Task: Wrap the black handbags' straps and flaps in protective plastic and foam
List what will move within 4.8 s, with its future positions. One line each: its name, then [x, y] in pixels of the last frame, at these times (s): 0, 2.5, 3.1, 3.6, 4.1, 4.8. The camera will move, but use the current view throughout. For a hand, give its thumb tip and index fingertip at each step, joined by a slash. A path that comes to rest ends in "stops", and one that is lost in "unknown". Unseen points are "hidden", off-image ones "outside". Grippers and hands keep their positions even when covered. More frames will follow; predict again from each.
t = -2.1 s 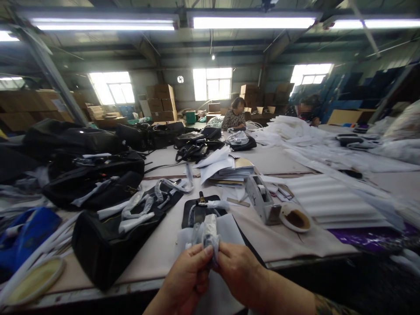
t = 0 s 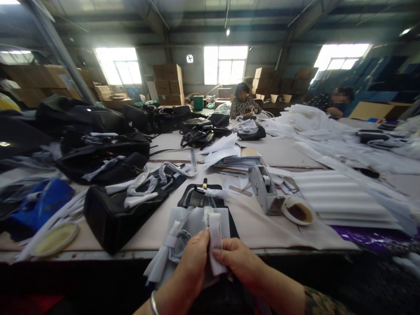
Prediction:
strap bundle wrapped in white foam: [215, 242] hidden hidden [216, 221] [206, 228] [211, 227]
small brown cardboard strip: hidden hidden hidden [250, 214] [222, 223] [205, 221]
right hand: [210, 252]/[210, 263] [287, 189]/[284, 186] [294, 178]/[294, 179] [262, 213]/[261, 219] [234, 224]/[230, 229] [215, 221]/[218, 226]

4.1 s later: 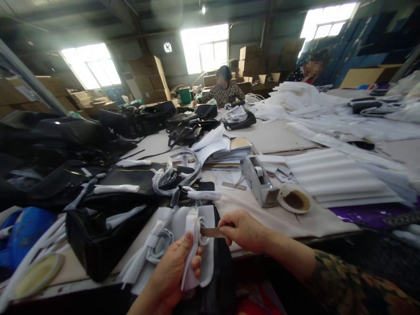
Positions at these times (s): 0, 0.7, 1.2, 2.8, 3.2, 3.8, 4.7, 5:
strap bundle wrapped in white foam: [192, 245] [199, 241] [193, 243] [194, 252] [194, 253] [190, 251] stops
small brown cardboard strip: [212, 233] [191, 235] [174, 237] hidden hidden hidden hidden hidden
left hand: [196, 231]/[202, 243] [204, 233]/[206, 243] [198, 234]/[204, 247] [203, 240]/[202, 260] [201, 254]/[205, 255] [201, 251]/[204, 261] [197, 248]/[203, 261] [197, 246]/[201, 264]
right hand: [225, 232]/[221, 239] [202, 235]/[207, 237] [192, 241]/[193, 243] [202, 255]/[205, 258] unknown

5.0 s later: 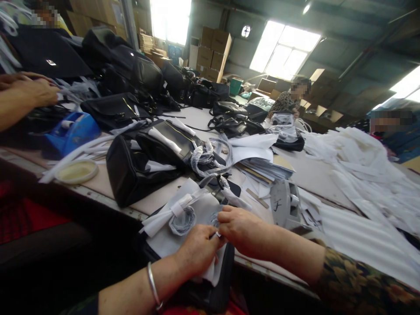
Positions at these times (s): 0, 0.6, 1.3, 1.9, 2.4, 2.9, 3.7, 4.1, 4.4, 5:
piece of clear tape: hidden hidden hidden hidden [302, 214] [305, 226] [219, 223] [217, 223] [220, 228] [227, 224]
left hand: [229, 233]/[223, 250] [228, 237]/[224, 245] [230, 230]/[225, 238] [233, 230]/[224, 234] unknown
right hand: [227, 238]/[230, 243] [230, 247]/[225, 243] [296, 231]/[290, 224] [284, 236]/[276, 225] [307, 209]/[305, 213] [307, 236]/[305, 243] [219, 226]/[224, 239] [217, 222]/[224, 242] [220, 235]/[225, 245] [229, 229]/[230, 235]

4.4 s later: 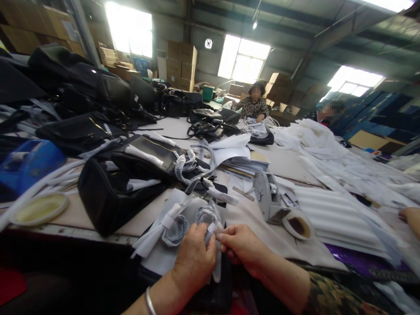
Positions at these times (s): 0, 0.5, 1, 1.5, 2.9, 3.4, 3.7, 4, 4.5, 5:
black handbag with flap: [189, 241] [189, 241] [189, 241] [189, 241] [247, 218] [226, 230] [226, 230] [220, 226] [227, 217] [235, 210]
strap bundle wrapped in white foam: [211, 236] [212, 242] [212, 242] [214, 249] hidden hidden hidden hidden hidden hidden
piece of clear tape: [213, 230] [218, 224] [219, 223] hidden hidden hidden hidden hidden hidden hidden
left hand: [209, 236]/[212, 235] [219, 228]/[218, 236] [219, 227]/[220, 240] [223, 231]/[220, 244] unknown
right hand: [214, 236]/[220, 245] [220, 228]/[223, 234] [222, 231]/[226, 240] [213, 233]/[208, 232] [257, 282]/[227, 229] [268, 220]/[263, 214] [253, 222]/[252, 207] [246, 223]/[247, 203] [254, 207]/[245, 207] [249, 208]/[250, 206]

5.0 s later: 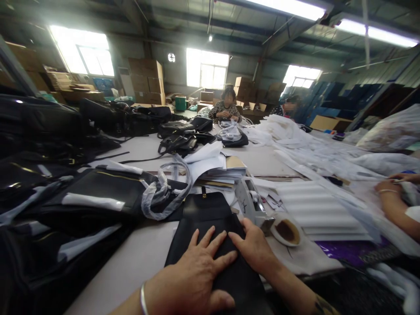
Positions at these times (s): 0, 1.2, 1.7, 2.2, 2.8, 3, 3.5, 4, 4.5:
black handbag with flap: [209, 254] [199, 256] stops
translucent white wrapping sheet: [205, 160] [202, 156] [198, 161] [214, 219] [224, 245] [221, 237] [217, 242] [215, 250] [216, 251]
right hand: [230, 234]/[232, 229] [217, 139]/[220, 139] [213, 176]/[210, 176] [212, 263]/[203, 260] outside/[190, 290] [204, 300]/[194, 280] [214, 279]/[213, 270] outside/[209, 282] outside/[211, 288]

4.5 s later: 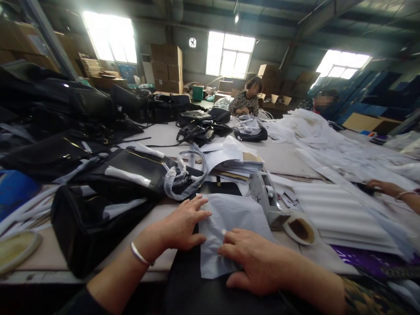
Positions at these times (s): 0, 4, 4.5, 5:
translucent white wrapping sheet: [230, 232] hidden hidden [220, 212]
small white paper sheet: [231, 144] [226, 136] [212, 130] [219, 151]
left hand: [200, 240]/[214, 217] [197, 179]/[205, 174] unknown
right hand: [230, 284]/[224, 261] [230, 133]/[231, 135] [226, 136]/[226, 134] [233, 168]/[225, 160]

